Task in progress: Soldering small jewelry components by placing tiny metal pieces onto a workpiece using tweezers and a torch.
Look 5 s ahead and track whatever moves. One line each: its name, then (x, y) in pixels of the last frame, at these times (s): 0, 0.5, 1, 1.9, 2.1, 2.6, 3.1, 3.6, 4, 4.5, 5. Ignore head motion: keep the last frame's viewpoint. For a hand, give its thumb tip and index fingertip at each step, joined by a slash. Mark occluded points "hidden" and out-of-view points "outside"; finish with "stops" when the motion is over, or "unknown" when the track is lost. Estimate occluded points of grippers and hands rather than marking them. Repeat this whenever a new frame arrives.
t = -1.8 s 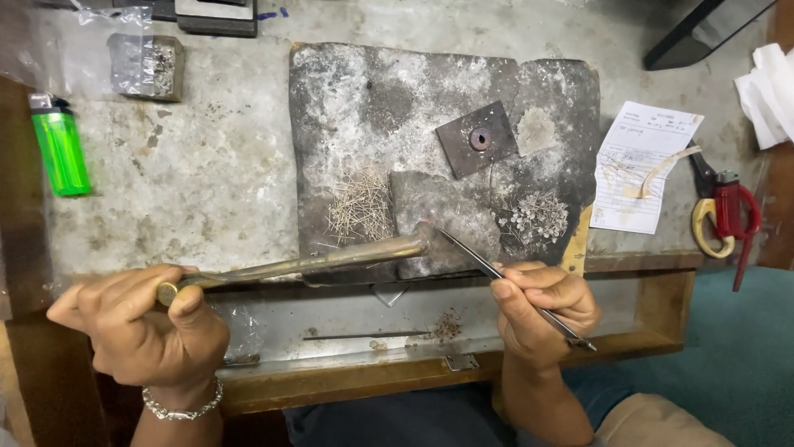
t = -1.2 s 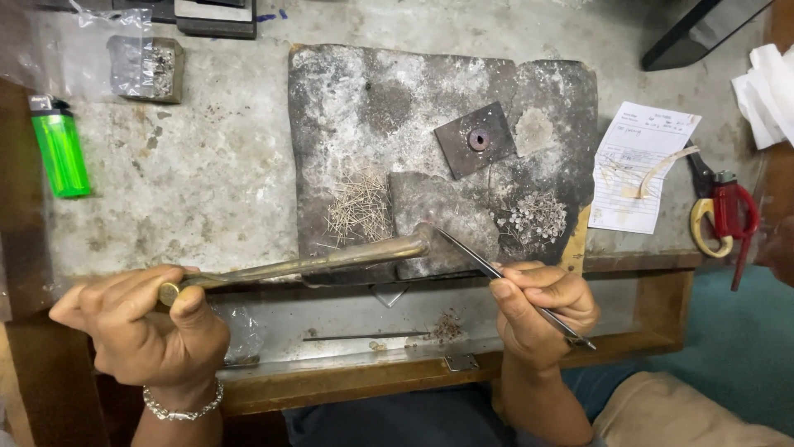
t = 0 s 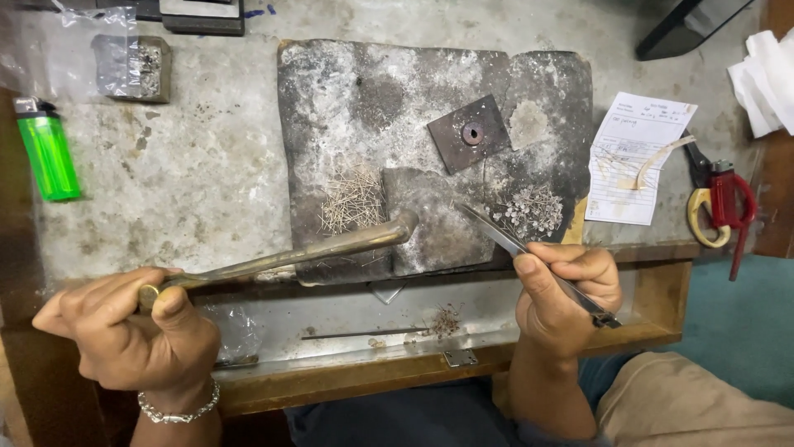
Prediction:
steel tweezers: (536, 263) (545, 285) (545, 286) (537, 291) (539, 291) (540, 313) (523, 285) (523, 284) (527, 282) (513, 283) (513, 284)
left hand: (166, 290)/(145, 288) (169, 295)/(157, 286) (163, 300)/(148, 286) (169, 292)/(165, 287) (171, 295)/(158, 286) (175, 279)/(180, 282) (170, 283)/(168, 282) (183, 287)/(181, 286) (177, 287)/(174, 285) (187, 291)/(183, 282) (188, 289)/(186, 282)
right hand: (523, 258)/(556, 270) (528, 283)/(561, 292) (527, 286)/(558, 294) (519, 292)/(550, 303) (521, 289)/(554, 300) (516, 316)/(557, 325) (508, 283)/(540, 297) (506, 282)/(541, 293) (513, 283)/(546, 289) (500, 281)/(533, 294) (498, 283)/(530, 293)

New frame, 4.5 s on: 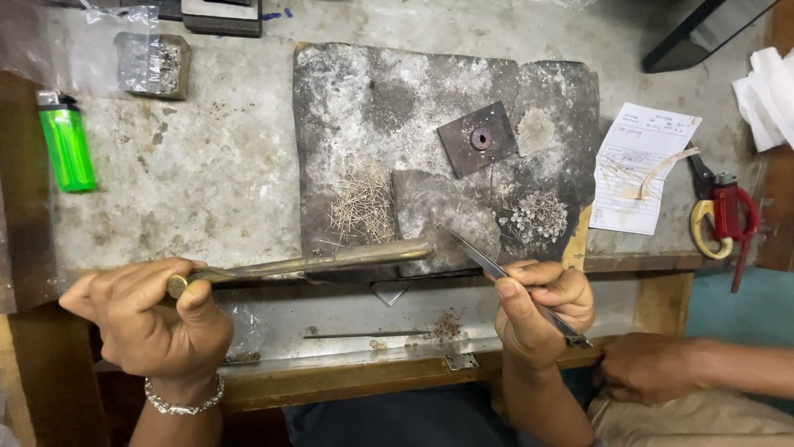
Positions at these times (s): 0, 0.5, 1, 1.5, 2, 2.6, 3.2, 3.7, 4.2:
steel tweezers: (517, 287) (518, 288) (517, 290) (516, 289) (514, 287) (546, 278) (542, 275) (551, 306) (561, 332)
left hand: (198, 284)/(193, 276) (199, 282)/(195, 276) (198, 284)/(189, 276) (198, 281)/(194, 275) (199, 281)/(194, 275) (175, 288)/(158, 277) (182, 287)/(162, 278) (185, 280)/(177, 275) (189, 287)/(171, 276)
right hand: (505, 285)/(537, 298) (503, 287)/(534, 297) (501, 290)/(531, 298) (499, 289)/(530, 296) (500, 288)/(529, 295) (534, 275)/(566, 287) (525, 268)/(560, 282) (535, 304)/(570, 317) (551, 330)/(582, 348)

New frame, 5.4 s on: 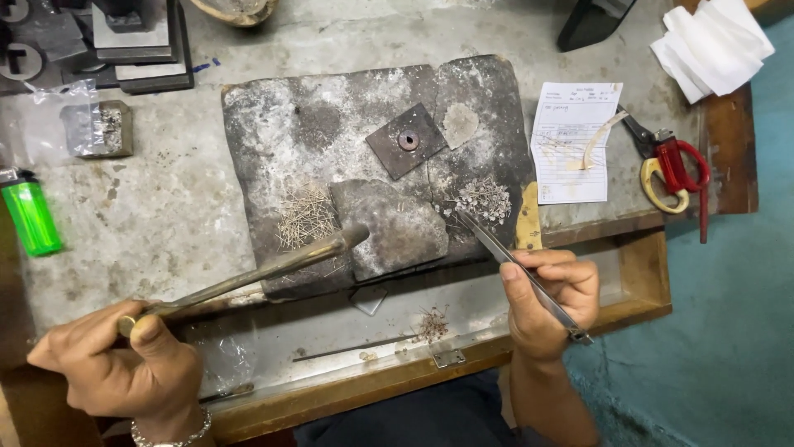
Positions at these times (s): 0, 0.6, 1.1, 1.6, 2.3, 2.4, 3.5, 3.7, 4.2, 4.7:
steel tweezers: (522, 274) (523, 276) (525, 270) (525, 268) (527, 271) (530, 273) (478, 289) (475, 287) (462, 292) (460, 301)
right hand: (508, 267)/(546, 273) (516, 266)/(546, 281) (526, 261)/(538, 276) (527, 254)/(538, 280) (526, 257)/(542, 287) (528, 257)/(544, 286) (464, 282)/(495, 291) (459, 285)/(493, 297) (450, 296)/(483, 307) (447, 309)/(479, 311)

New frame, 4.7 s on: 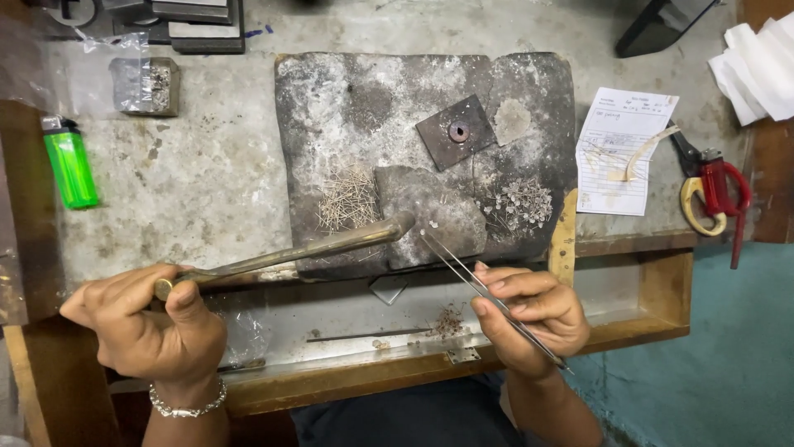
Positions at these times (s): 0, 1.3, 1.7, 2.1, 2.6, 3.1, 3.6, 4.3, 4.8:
brass soldering torch: (283, 256) (289, 262) (289, 261) (289, 263) (285, 263) (290, 254) (289, 264) (280, 275) (293, 264)
steel tweezers: (494, 300) (516, 290) (532, 296) (588, 321) outside (737, 211) (533, 358) (675, 266) (715, 215)
red lighter: (715, 183) (715, 183) (715, 183) (715, 183) (715, 183) (714, 186) (536, 313) (672, 245) (705, 205)
left hand: (181, 286)/(170, 282) (188, 286)/(186, 286) (188, 285)/(177, 282) (187, 289)/(176, 287) (184, 296)/(168, 287) (186, 290)/(175, 286) (185, 299)/(181, 292) (163, 312)/(169, 303) (187, 298)/(187, 292)
right hand: (478, 306)/(514, 313) (507, 286)/(543, 296) (518, 291)/(550, 298) (593, 311)/(621, 322) outside (700, 190)/(732, 191) (528, 305)/(553, 272) (664, 229)/(698, 217) (716, 204)/(718, 204)

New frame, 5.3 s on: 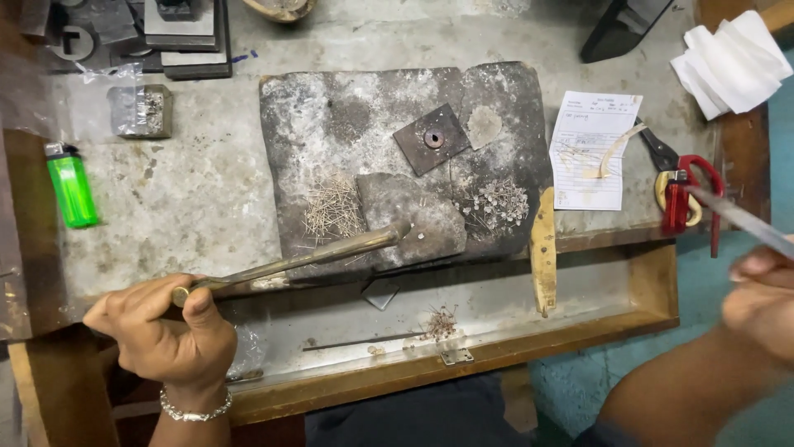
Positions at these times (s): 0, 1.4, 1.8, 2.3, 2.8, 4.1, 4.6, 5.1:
steel tweezers: (751, 225) (520, 206) (521, 208) (509, 269) (500, 275) (496, 279) stops
left hand: (198, 292)/(194, 291) (186, 293)/(171, 291) (185, 294)/(170, 292) (194, 290)/(188, 289) (202, 285)/(196, 285) stops
right hand: outside/(776, 256) (513, 204)/(543, 196) (512, 205)/(544, 201) (506, 275)/(534, 277) (497, 283)/(524, 286) (491, 287)/(518, 290) stops

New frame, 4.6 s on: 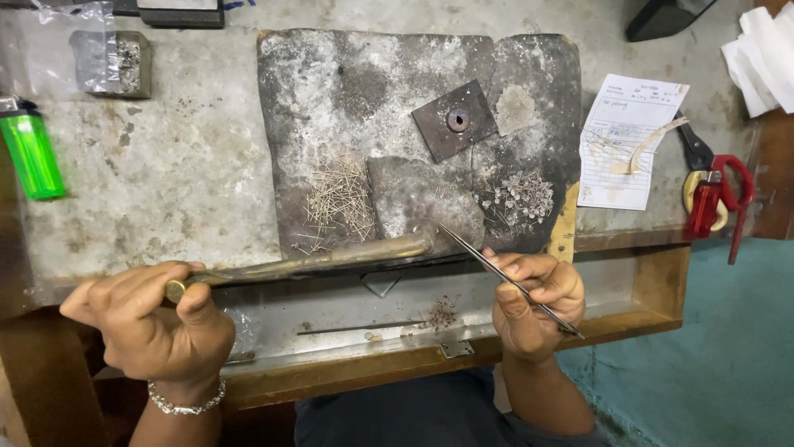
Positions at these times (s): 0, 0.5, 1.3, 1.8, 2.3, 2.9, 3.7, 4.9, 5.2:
brass soldering torch: (296, 266) (293, 263) (295, 260) (299, 260) (281, 256) (271, 255) (272, 254) (273, 259) (275, 260)
steel tweezers: (510, 281) (507, 280) (508, 281) (509, 284) (506, 280) (510, 284) (524, 282) (574, 141) (581, 164)
left hand: (193, 290)/(182, 275) (189, 286)/(181, 277) (190, 282)/(191, 282) (195, 281)/(194, 281) (166, 289)/(153, 278) (159, 289)/(144, 280) (158, 289)/(143, 281) (155, 294)/(141, 288) (157, 297)/(144, 291)
right hand: (506, 289)/(536, 296) (501, 288)/(532, 293) (501, 287)/(532, 294) (501, 289)/(532, 295) (501, 290)/(532, 296) (502, 290)/(533, 297) (515, 292)/(554, 299) (528, 139)/(576, 138) (539, 163)/(577, 165)

